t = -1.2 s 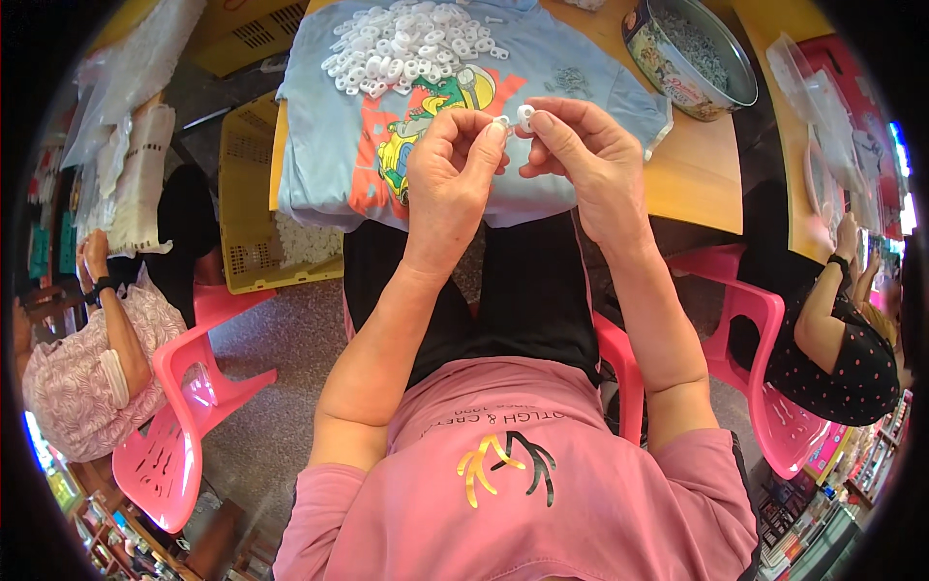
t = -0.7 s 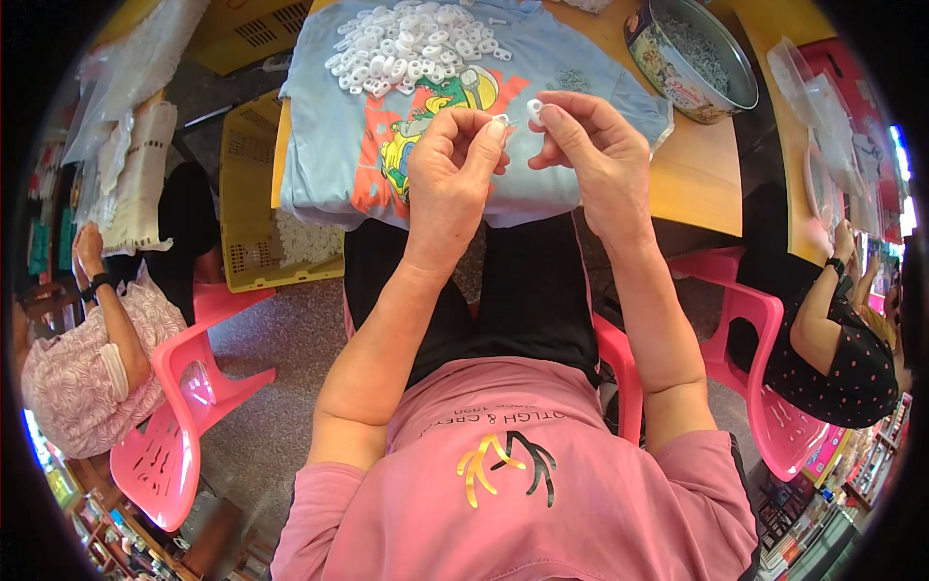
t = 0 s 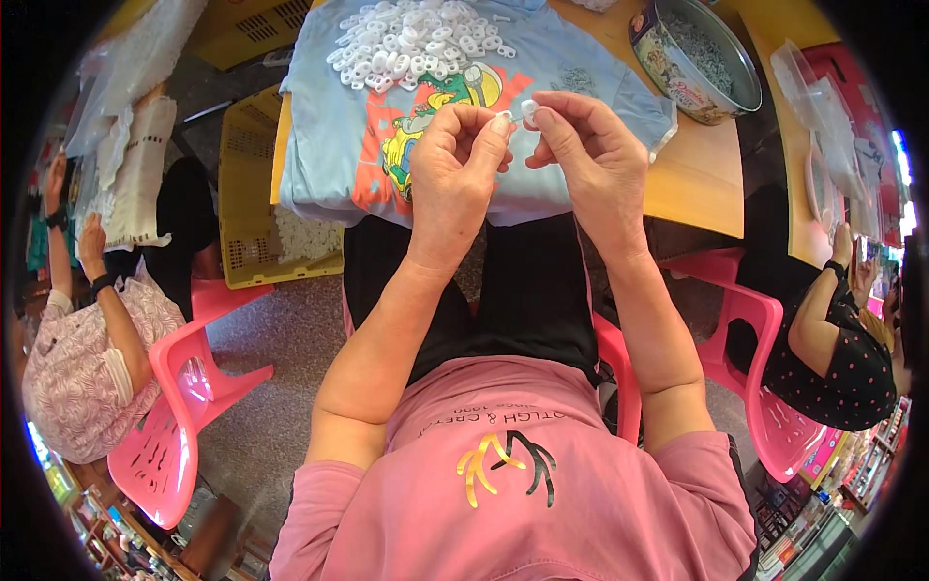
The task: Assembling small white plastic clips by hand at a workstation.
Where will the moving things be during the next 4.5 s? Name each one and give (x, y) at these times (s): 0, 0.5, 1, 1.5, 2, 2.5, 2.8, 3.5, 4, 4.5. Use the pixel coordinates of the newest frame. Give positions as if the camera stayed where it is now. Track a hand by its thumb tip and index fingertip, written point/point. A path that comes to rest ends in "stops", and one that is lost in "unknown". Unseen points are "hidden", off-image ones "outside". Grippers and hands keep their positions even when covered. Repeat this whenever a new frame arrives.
small white plastic clip half: (504, 116) (503, 116) (504, 115) (503, 116) (504, 113) (523, 115) (530, 123) (502, 169) (519, 185) (463, 101)
small white plastic clip half: (528, 110) (528, 110) (529, 109) (526, 110) (517, 109) (533, 110) (539, 115) (506, 154) (525, 173) (468, 92)
left hand: (503, 121)/(498, 126) (502, 120)/(496, 126) (502, 120)/(497, 128) (503, 119)/(498, 126) (507, 119)/(502, 126) (526, 124)/(518, 127) (531, 135)/(513, 119) (520, 197)/(537, 91) (547, 209)/(574, 141) (457, 122)/(491, 77)
right hand: (543, 117)/(536, 100) (542, 115)/(536, 98) (542, 115)/(536, 98) (541, 114)/(531, 98) (530, 118)/(526, 100) (549, 114)/(539, 98) (564, 116)/(542, 101) (534, 151)/(505, 138) (542, 187)/(529, 166) (486, 92)/(474, 71)

